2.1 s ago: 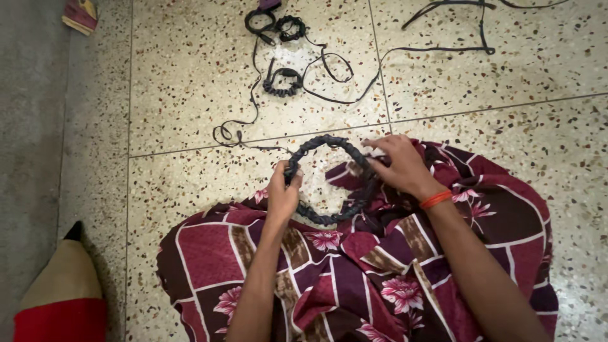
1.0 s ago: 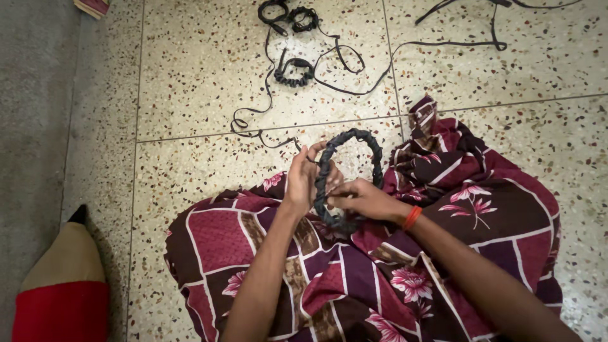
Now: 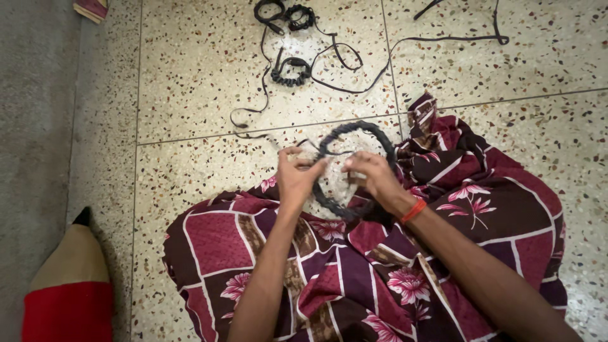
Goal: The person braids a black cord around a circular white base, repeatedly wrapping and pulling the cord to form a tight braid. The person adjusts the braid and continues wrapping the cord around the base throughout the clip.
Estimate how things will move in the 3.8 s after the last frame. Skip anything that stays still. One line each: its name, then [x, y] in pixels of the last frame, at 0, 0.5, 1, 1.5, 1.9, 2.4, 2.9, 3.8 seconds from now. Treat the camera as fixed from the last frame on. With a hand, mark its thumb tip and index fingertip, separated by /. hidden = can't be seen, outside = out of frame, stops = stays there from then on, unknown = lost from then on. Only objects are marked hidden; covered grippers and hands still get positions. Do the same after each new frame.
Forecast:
large black braided ring: [354, 169] [334, 144] [336, 149] [342, 165] stops
long black cord: [337, 89] [333, 88] [335, 89] [341, 80] [341, 83] [342, 110] [345, 106] [358, 106]
left hand: [320, 160]/[299, 150] [305, 156]/[295, 142] [308, 148]/[310, 145] [323, 157]/[323, 153] [334, 163]/[331, 146] [335, 171]/[334, 157] [326, 154]/[322, 138] [329, 172]/[331, 155]
right hand: [352, 164]/[350, 166] [359, 153]/[351, 170] [367, 144]/[374, 146] [333, 182]/[329, 163] [339, 167]/[338, 173] [375, 133]/[363, 140] [343, 178]/[334, 164] [395, 129]/[380, 126]

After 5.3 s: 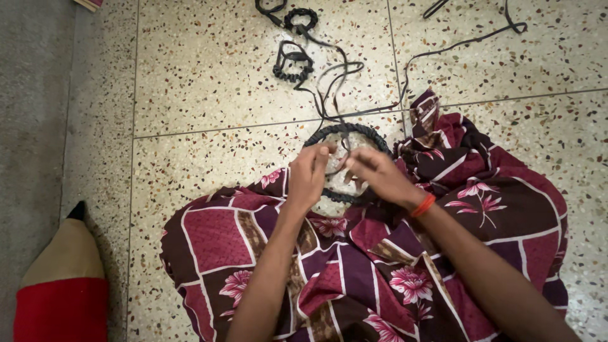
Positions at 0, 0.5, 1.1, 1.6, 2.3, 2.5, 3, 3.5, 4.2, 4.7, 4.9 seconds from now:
long black cord: [342, 100] [357, 103] [347, 111] [376, 98] [349, 104] [345, 122] [349, 120] [334, 105] [335, 109] [333, 113] [331, 116]
left hand: [325, 149]/[333, 148] [334, 164]/[337, 157] [340, 158]/[334, 161] [350, 166]/[342, 148] [341, 157]/[343, 158] [347, 163]/[349, 155] [332, 151]/[341, 148] [336, 155]/[339, 149] [347, 172]/[349, 148] [338, 151]/[339, 152] [333, 148]/[338, 150]
right hand: [351, 163]/[346, 168] [417, 115]/[403, 116] [346, 173]/[345, 154] [388, 128]/[377, 138] [339, 186]/[339, 160] [342, 192]/[343, 166] [341, 174]/[340, 172] [367, 144]/[349, 146] [351, 164]/[347, 156] [360, 151]/[353, 148] [348, 175]/[344, 164]

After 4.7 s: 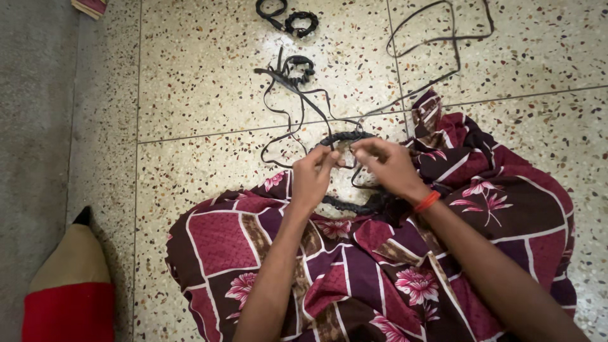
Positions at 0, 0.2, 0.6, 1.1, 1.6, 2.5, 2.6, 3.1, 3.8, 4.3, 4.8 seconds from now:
long black cord: [333, 116] [330, 119] [333, 118] [343, 111] [333, 104] [333, 103] [332, 103] [329, 103] [334, 94] [335, 93] [341, 92]
left hand: [338, 154]/[339, 154] [333, 151]/[338, 153] [316, 144]/[330, 141] [341, 159]/[338, 149] [322, 148]/[332, 144] [306, 143]/[312, 140] [301, 143]/[308, 139] [278, 143]/[285, 140] [353, 171]/[358, 158] [321, 148]/[332, 164] [306, 144]/[326, 158]
right hand: [360, 153]/[353, 150] [348, 177]/[344, 166] [350, 173]/[349, 169] [358, 161]/[350, 150] [350, 175]/[349, 165] [394, 138]/[392, 128] [396, 141]/[396, 131] [403, 134]/[409, 124] [366, 160]/[363, 159] [358, 163]/[349, 160] [352, 181]/[345, 163]

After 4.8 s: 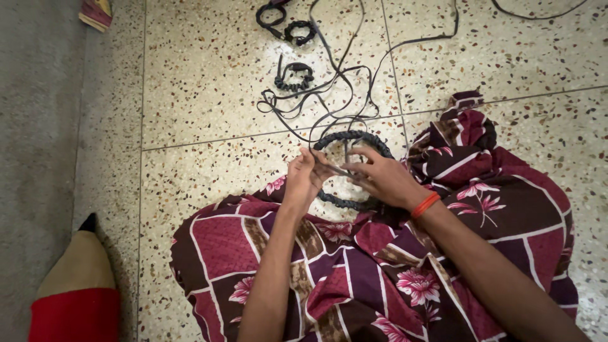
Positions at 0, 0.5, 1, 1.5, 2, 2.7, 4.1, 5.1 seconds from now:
long black cord: [337, 95] [343, 98] [333, 102] [343, 102] [349, 97] [367, 98] [351, 90] [348, 97]
left hand: [303, 147]/[323, 160] [344, 168]/[347, 167] [312, 153]/[325, 172] [341, 175]/[346, 157] [328, 156]/[334, 157] [346, 180]/[352, 156] [315, 159]/[328, 167] [319, 161]/[322, 157]
right hand: [350, 183]/[342, 165] [377, 143]/[364, 147] [352, 187]/[343, 175] [360, 157]/[353, 166] [365, 157]/[349, 160] [357, 168]/[348, 163] [348, 189]/[345, 178] [343, 195]/[338, 184]

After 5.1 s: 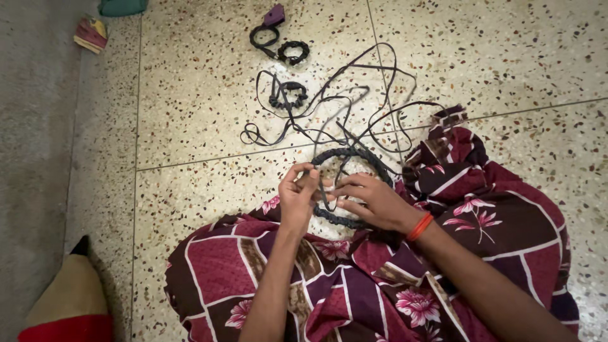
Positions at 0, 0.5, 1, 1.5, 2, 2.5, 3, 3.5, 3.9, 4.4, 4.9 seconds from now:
large black braided ring: [349, 187] [349, 187] [349, 187] [349, 187] [349, 187] [349, 187] [349, 187] [349, 187] [349, 187] [349, 187] [313, 178]
long black cord: [342, 109] [342, 111] [339, 106] [338, 107] [340, 106] [345, 104] [344, 122] [330, 104] [331, 94] [328, 102] [332, 105]
left hand: [314, 172]/[317, 168] [340, 200]/[355, 187] [328, 176]/[328, 162] [335, 191]/[342, 174] [336, 179]/[331, 172] [328, 177]/[334, 174] [320, 198]/[326, 199] [71, 14]/outside [288, 116]/[269, 99] [342, 197]/[335, 188] [303, 192]/[311, 184]
right hand: [339, 206]/[334, 195] [372, 170]/[368, 181] [347, 194]/[337, 174] [358, 182]/[349, 181] [358, 180]/[352, 158] [335, 223]/[338, 204] [355, 192]/[363, 185] [371, 160]/[378, 133] [377, 163]/[379, 145] [380, 153]/[389, 130] [386, 147]/[395, 127]

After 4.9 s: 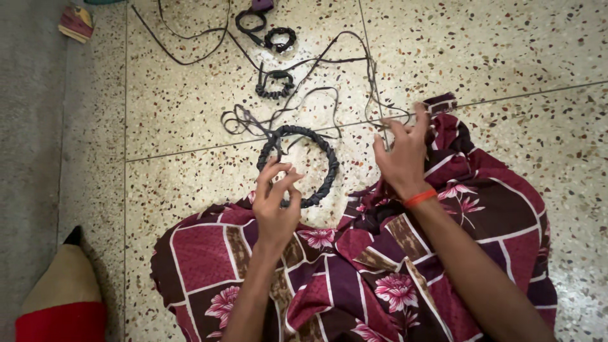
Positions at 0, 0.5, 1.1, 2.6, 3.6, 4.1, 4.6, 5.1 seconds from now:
large black braided ring: [297, 166] [306, 176] [315, 164] [307, 170] [314, 179] [309, 184] [325, 166] [315, 178]
long black cord: [323, 95] [332, 98] [377, 82] [379, 86] [369, 92] [359, 96] [350, 98] [342, 100]
left hand: [294, 183]/[301, 175] [353, 210]/[363, 202] [340, 205]/[334, 180] [345, 206]/[339, 190] [319, 167]/[329, 176] [324, 181]/[319, 166] [341, 202]/[337, 200] [339, 219]/[359, 210]
right hand: [377, 137]/[387, 118] [357, 152]/[332, 147] [418, 118]/[409, 110] [371, 155]/[382, 129] [348, 171]/[342, 142] [345, 171]/[341, 150] [363, 149]/[366, 143] [353, 171]/[349, 156]

